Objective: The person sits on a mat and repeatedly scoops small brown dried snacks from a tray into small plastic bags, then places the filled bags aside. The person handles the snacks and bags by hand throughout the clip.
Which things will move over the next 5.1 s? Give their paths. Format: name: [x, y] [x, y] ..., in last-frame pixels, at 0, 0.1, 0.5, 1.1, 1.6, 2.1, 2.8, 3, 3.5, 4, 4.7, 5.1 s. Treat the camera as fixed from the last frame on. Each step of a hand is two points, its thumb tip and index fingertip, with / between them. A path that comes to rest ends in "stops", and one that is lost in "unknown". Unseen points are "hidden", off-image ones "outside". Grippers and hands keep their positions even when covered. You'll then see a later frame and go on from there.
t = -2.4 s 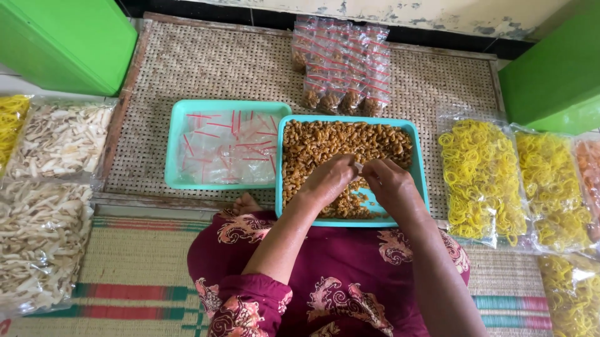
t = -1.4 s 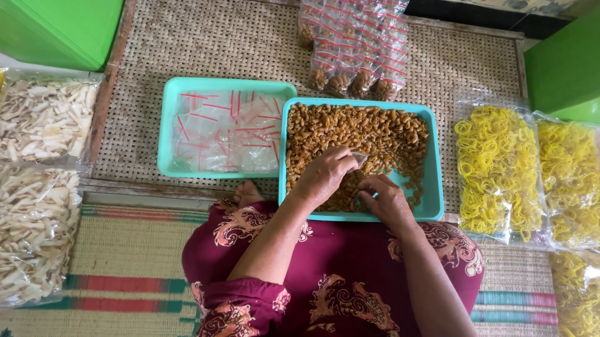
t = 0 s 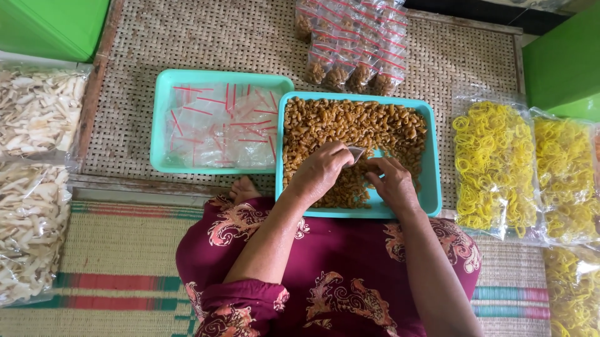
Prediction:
left hand: [344, 160]/[348, 164] [343, 161]/[347, 165] [342, 160]/[351, 164] [343, 161]/[347, 167] [340, 160]/[344, 166] [340, 159]/[347, 166] [339, 160]/[342, 166] [339, 159]/[342, 166] [339, 162]/[343, 167] [335, 161]/[336, 170] stops
right hand: [368, 175]/[367, 162] [371, 175]/[370, 163] [355, 162]/[353, 146] [374, 200]/[385, 170] [358, 181]/[359, 165] [367, 163]/[368, 156] [351, 195]/[366, 162] [346, 186]/[351, 167] [368, 164]/[369, 155] [365, 185]/[370, 159] [347, 185]/[350, 174] [364, 162]/[364, 153]

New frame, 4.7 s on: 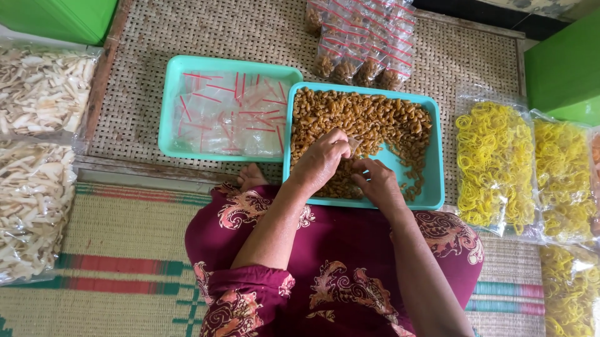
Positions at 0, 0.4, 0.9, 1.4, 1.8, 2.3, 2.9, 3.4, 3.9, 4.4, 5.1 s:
right hand: [351, 177]/[354, 167] [370, 153]/[370, 145] [360, 189]/[373, 160] [345, 182]/[354, 158] [360, 177]/[361, 165] [358, 146]/[358, 133] [357, 162]/[373, 130] [363, 155]/[365, 142] [354, 144]/[353, 128] [368, 179]/[387, 149] [350, 158]/[361, 134]

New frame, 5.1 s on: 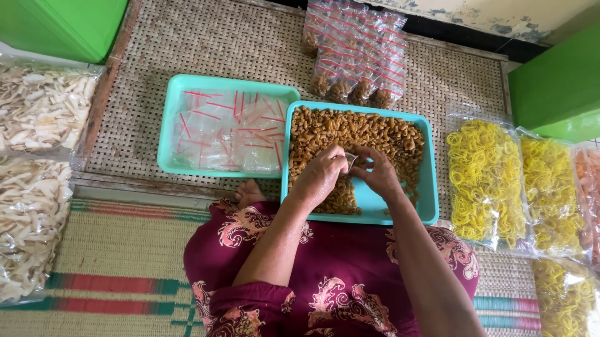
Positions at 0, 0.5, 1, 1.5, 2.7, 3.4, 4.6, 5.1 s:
right hand: [347, 172]/[357, 149] [365, 159]/[368, 149] [369, 169]/[373, 144] [351, 173]/[361, 141] [362, 182]/[371, 154] [352, 177]/[355, 167] [342, 200]/[349, 174] [361, 172]/[361, 163]

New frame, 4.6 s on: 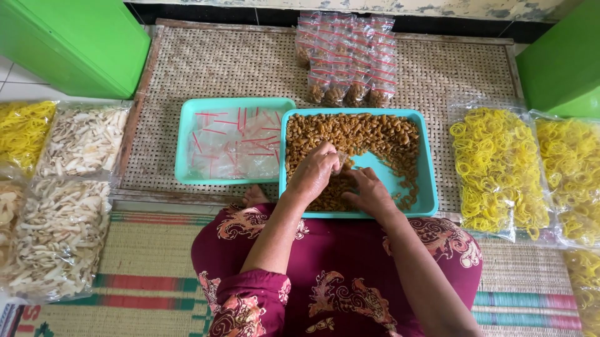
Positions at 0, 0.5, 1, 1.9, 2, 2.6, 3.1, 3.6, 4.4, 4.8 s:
left hand: [331, 165]/[332, 173] [329, 166]/[332, 175] [328, 165]/[331, 173] [325, 168]/[330, 172] [326, 167]/[329, 173] [325, 164]/[328, 172] [323, 166]/[328, 172] [325, 169]/[326, 171] [337, 170]/[336, 166] [335, 161]/[336, 151]
right hand: [342, 198]/[347, 173] [352, 168]/[351, 160] [349, 187]/[359, 161] [340, 158]/[340, 149] [337, 158]/[336, 146] [338, 205]/[346, 179] [354, 177]/[354, 170] [341, 169]/[334, 155] [340, 173]/[344, 169] [342, 168]/[347, 154]

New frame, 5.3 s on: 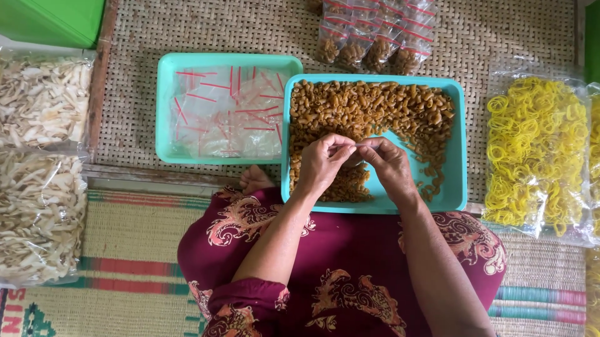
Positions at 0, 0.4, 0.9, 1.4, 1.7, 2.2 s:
right hand: [355, 147]/[355, 144] [353, 148]/[356, 146] [360, 146]/[360, 148] [369, 145]/[368, 147] [366, 156]/[372, 148] [363, 157]/[361, 153]

